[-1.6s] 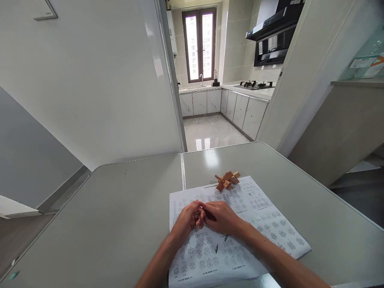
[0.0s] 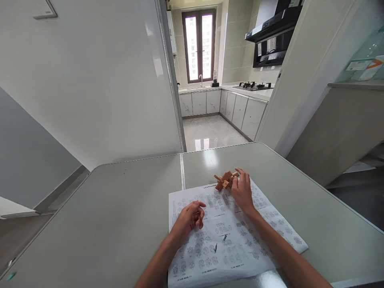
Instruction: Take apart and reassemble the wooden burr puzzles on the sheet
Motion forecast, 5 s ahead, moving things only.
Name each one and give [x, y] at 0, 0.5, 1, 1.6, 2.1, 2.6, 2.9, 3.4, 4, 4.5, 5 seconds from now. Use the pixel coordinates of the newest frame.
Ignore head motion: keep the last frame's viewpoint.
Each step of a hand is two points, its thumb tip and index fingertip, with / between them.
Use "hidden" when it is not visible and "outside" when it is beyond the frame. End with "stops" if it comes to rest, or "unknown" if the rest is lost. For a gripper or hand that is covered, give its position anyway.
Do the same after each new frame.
light wooden burr puzzle: [232, 178] [232, 178] [232, 178] [230, 175] [209, 191] [200, 203] [198, 201] [197, 199] [202, 204] stops
left hand: [200, 201]/[205, 208] [201, 201]/[205, 208] [201, 201]/[205, 208] [201, 201]/[206, 208] [199, 200]/[204, 206] [193, 195]/[205, 201] [191, 194]/[204, 198] [201, 206]/[198, 190] [208, 215]/[202, 193] stops
right hand: [236, 177]/[234, 169] [237, 175]/[235, 170] [238, 174]/[237, 172] [235, 174]/[233, 170] [216, 190]/[212, 186] [208, 199]/[203, 192] [215, 189]/[211, 186] [206, 198]/[203, 200] [205, 209]/[201, 207] [203, 207]/[205, 204] [202, 207]/[204, 205]

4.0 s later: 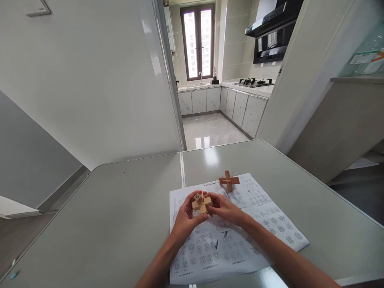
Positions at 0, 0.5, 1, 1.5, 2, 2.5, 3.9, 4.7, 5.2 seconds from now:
light wooden burr puzzle: [201, 203] [201, 202] [201, 202] [196, 197] [190, 195] [192, 201] [201, 205] [202, 207] [206, 213]
left hand: [208, 213]/[202, 192] [208, 213]/[201, 191] [209, 211]/[200, 192] [201, 204]/[194, 188] [184, 193]/[193, 188] [184, 193]/[199, 192] [196, 199]/[204, 193] [208, 214]/[200, 194] [214, 223]/[210, 202]
right hand: [204, 208]/[201, 205] [202, 206]/[205, 203] [202, 205]/[204, 203] [206, 198]/[199, 194] [202, 204]/[199, 199] [204, 207]/[203, 206] [202, 212]/[196, 195] [209, 191]/[211, 184] [206, 195]/[206, 189]

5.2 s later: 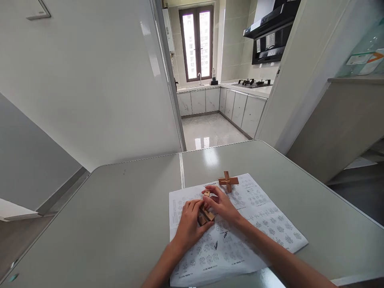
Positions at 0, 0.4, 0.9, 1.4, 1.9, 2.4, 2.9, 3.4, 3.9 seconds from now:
light wooden burr puzzle: [205, 214] [199, 209] [200, 207] [200, 208] [181, 200] [172, 202] stops
left hand: [214, 224]/[209, 202] [201, 214]/[201, 196] [202, 217]/[200, 196] [206, 214]/[200, 195] [185, 200]/[180, 191] [202, 211]/[204, 199] [206, 217]/[207, 203] stops
right hand: [205, 196]/[206, 190] [206, 203]/[205, 190] [209, 214]/[198, 195] [211, 215]/[196, 193] [209, 206]/[198, 199] [208, 208]/[201, 210] [209, 208]/[204, 214] [210, 204]/[204, 207] [221, 179]/[219, 187]

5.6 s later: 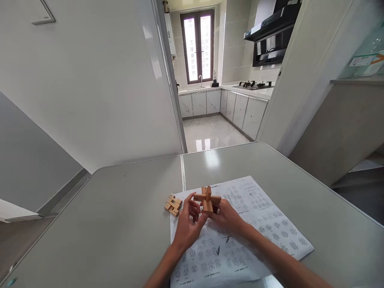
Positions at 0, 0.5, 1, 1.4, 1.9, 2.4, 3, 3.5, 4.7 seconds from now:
brown wooden cross puzzle: [208, 200] [203, 206] [201, 207] [199, 205] [203, 213] [204, 215] [200, 211] stops
left hand: [205, 211]/[197, 194] [208, 217]/[197, 193] [211, 221]/[197, 195] [209, 216]/[195, 194] [212, 223]/[199, 198] [214, 225]/[201, 200] [212, 220]/[195, 196] stops

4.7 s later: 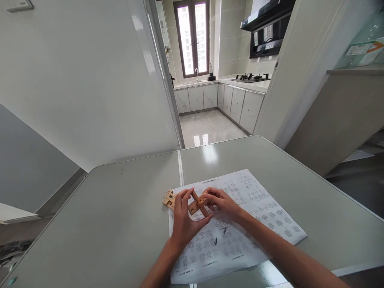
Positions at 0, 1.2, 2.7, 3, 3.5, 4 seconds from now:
brown wooden cross puzzle: [197, 204] [198, 204] [202, 190] [200, 192] [198, 196] [198, 201]
brown notched wooden slat: hidden hidden [186, 198] [186, 199] [179, 194] [179, 194]
left hand: [209, 214]/[195, 189] [209, 212]/[194, 189] [193, 200]/[181, 187] [194, 200]/[187, 187] [206, 209]/[192, 187] [209, 215]/[195, 192]
right hand: [204, 194]/[204, 201] [205, 195]/[206, 202] [210, 184]/[214, 191] [209, 186]/[210, 192] [206, 191]/[202, 193] [205, 193]/[202, 196]

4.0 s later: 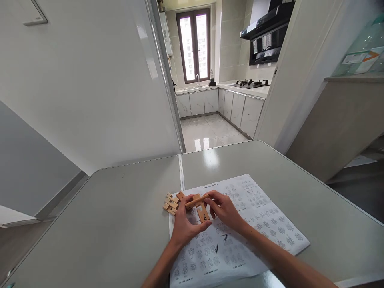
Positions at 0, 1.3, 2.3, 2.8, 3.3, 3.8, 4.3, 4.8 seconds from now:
brown wooden cross puzzle: [199, 206] [203, 204] [206, 201] [210, 203] [206, 194] [203, 197] [204, 196] [202, 200]
brown slotted wooden slat: hidden hidden hidden hidden [193, 199] [196, 209] stops
left hand: [210, 221]/[196, 196] [205, 209]/[202, 215] [206, 210]/[204, 216] [202, 208]/[201, 214] [190, 202]/[191, 196] [199, 210]/[196, 204] [202, 215]/[199, 202] [194, 207]/[193, 196]
right hand: [206, 198]/[203, 201] [204, 203]/[201, 206] [209, 200]/[203, 203] [213, 194]/[206, 197] [208, 193]/[205, 189] [207, 200]/[203, 199] [206, 204]/[202, 203] [205, 209]/[201, 208]

